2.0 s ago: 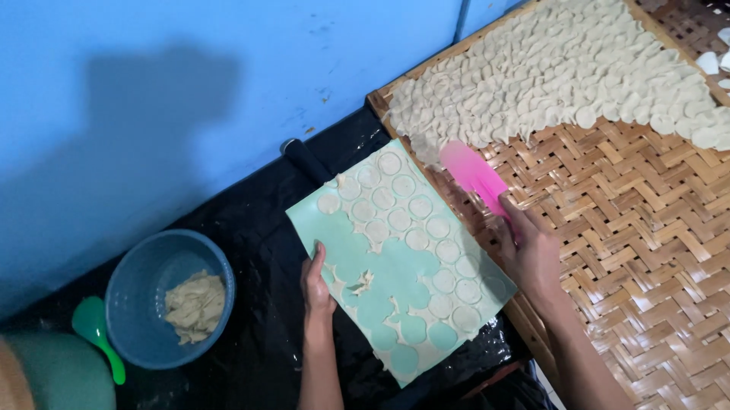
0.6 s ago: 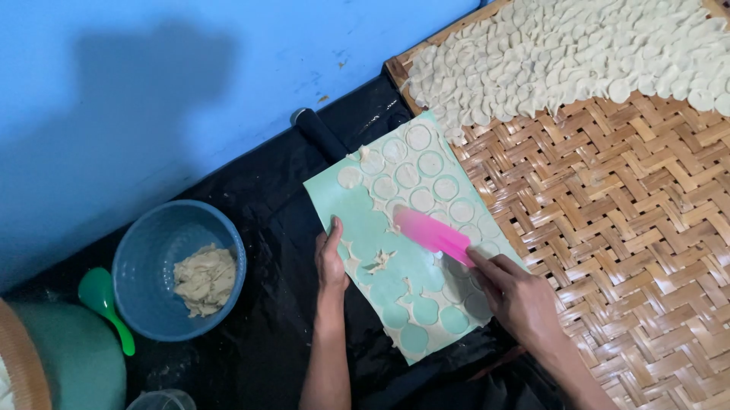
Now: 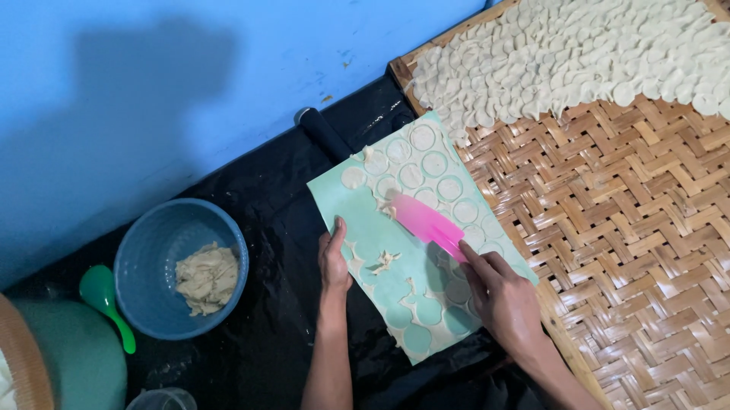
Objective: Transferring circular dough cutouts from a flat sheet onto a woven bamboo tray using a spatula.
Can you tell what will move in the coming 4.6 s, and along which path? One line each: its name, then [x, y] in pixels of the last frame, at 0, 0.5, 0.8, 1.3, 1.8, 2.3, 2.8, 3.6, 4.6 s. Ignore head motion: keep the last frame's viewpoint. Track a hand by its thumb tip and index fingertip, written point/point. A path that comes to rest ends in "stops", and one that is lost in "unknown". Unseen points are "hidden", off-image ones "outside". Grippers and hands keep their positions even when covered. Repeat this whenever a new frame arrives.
pink plastic spatula: [433, 227] [404, 252] [400, 279] [454, 229] [445, 221] [488, 184] [507, 154] [444, 204] [437, 206]
round dough cutout: [399, 209] [399, 209] [399, 209] [399, 209] [399, 210] [452, 162] [472, 131] hidden hidden
right hand: [463, 272]/[459, 244] [449, 292]/[434, 258] [468, 313]/[432, 281] [480, 278]/[481, 249] [474, 261]/[471, 238] [507, 238]/[505, 220] [520, 189]/[523, 174] [472, 245]/[471, 221] [469, 244]/[464, 223]

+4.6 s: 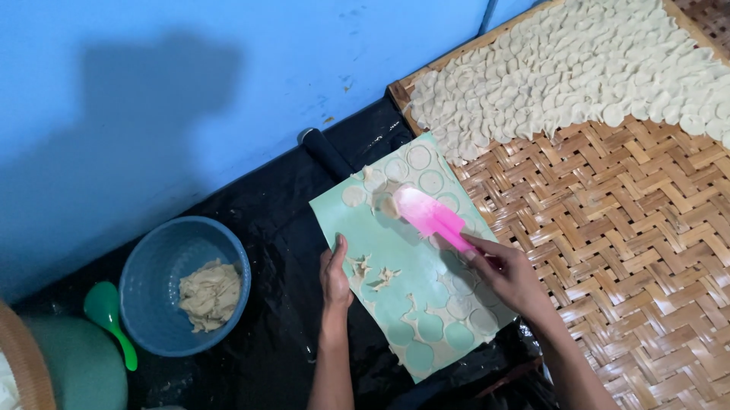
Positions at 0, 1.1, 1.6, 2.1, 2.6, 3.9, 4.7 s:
pink plastic spatula: [436, 220] [517, 170] [511, 170] [436, 206] [401, 202] [521, 170] [445, 195]
right hand: [468, 257]/[463, 236] [530, 209]/[535, 195] [525, 212]/[530, 192] [468, 246]/[465, 225] [433, 238]/[430, 214] [532, 207]/[537, 193] [477, 236]/[475, 213]

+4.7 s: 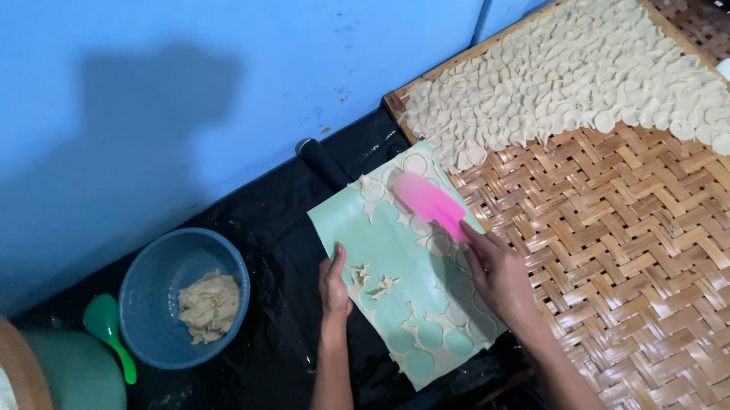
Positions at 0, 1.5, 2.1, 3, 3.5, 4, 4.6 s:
pink plastic spatula: [435, 207] [434, 210] [416, 203] [463, 192] [521, 174] [531, 180] [450, 202]
round dough cutout: [372, 190] [372, 190] [372, 190] [415, 167] [496, 148] hidden hidden
right hand: [466, 247]/[464, 224] [463, 253]/[461, 230] [446, 241]/[442, 219] [492, 240]/[484, 227] [534, 213]/[539, 199] [542, 223]/[548, 204] [479, 243]/[478, 222]

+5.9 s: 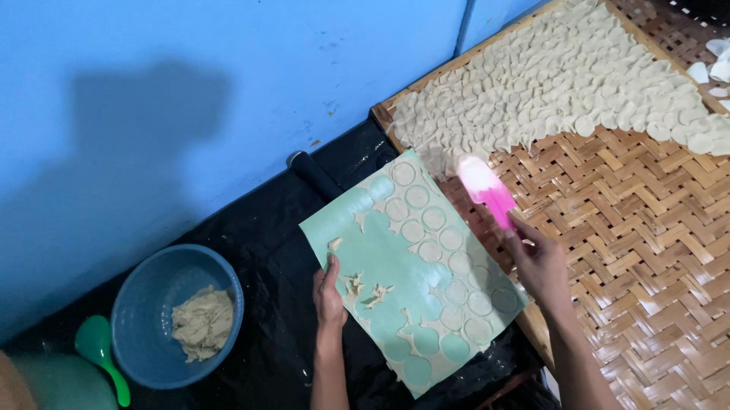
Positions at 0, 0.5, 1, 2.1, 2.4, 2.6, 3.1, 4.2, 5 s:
pink plastic spatula: [489, 191] [525, 174] [540, 178] [442, 197] [441, 195] [441, 193] [518, 190] [484, 199] [470, 210]
round dough cutout: [455, 165] [500, 149] hidden hidden hidden hidden hidden hidden hidden
round dough cutout: [403, 173] [403, 173] [403, 173] [403, 173] [401, 174] [405, 172] [488, 161] hidden hidden
right hand: [507, 236]/[507, 218] [537, 215]/[540, 199] [549, 223]/[555, 203] [470, 231]/[468, 211] [464, 233]/[463, 213] [467, 234]/[464, 216] [527, 235]/[531, 216] [506, 241]/[508, 219] [496, 247]/[495, 229]

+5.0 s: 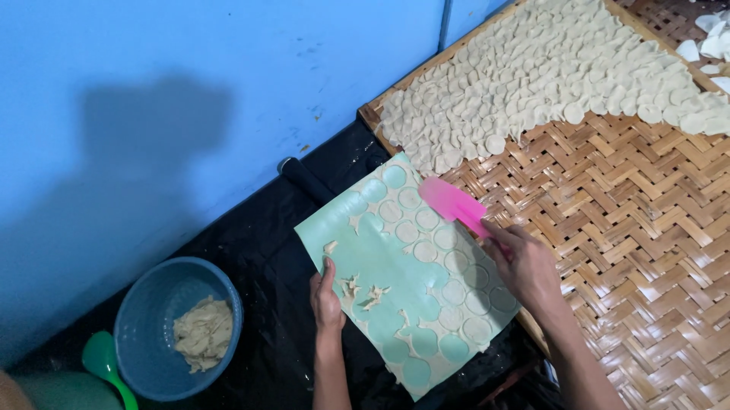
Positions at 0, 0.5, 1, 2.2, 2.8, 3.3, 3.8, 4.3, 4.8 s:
pink plastic spatula: [459, 206] [447, 212] [496, 191] [446, 215] [435, 216] [435, 221] [475, 195] stops
round dough cutout: [409, 198] [410, 195] [463, 161] hidden hidden hidden hidden hidden hidden
round dough cutout: [390, 212] [390, 212] [390, 212] [390, 212] [390, 212] [393, 209] [443, 172] [436, 176] hidden
right hand: [486, 242]/[485, 224] [482, 246]/[476, 228] [515, 235]/[510, 216] [480, 253]/[476, 231] [465, 249]/[461, 231] [469, 260]/[462, 241] [498, 229]/[500, 215] [492, 227]/[492, 211] [501, 237]/[500, 211]

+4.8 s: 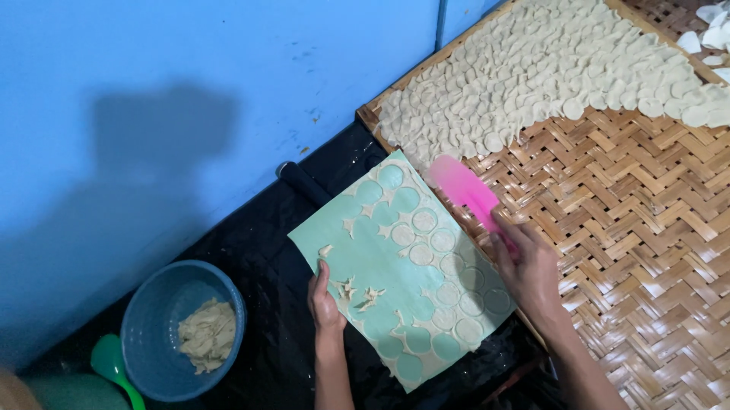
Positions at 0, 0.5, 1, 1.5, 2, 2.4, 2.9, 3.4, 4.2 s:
pink plastic spatula: [470, 192] [453, 235] [446, 237] [447, 231] [475, 188] [482, 190] [466, 222] [469, 228] [497, 194]
round dough cutout: [403, 235] [403, 235] [403, 235] [405, 220] [443, 167] [439, 176] hidden hidden hidden
round dough cutout: [424, 220] [424, 220] [424, 220] [424, 220] [424, 220] [424, 220] [424, 220] [424, 220] [462, 171]
right hand: [498, 237]/[497, 211] [491, 270]/[485, 249] [482, 267]/[477, 248] [487, 267]/[478, 249] [497, 221]/[497, 206] [503, 223]/[503, 208] [498, 258]/[495, 237] [501, 264]/[498, 244] [516, 232]/[516, 218]

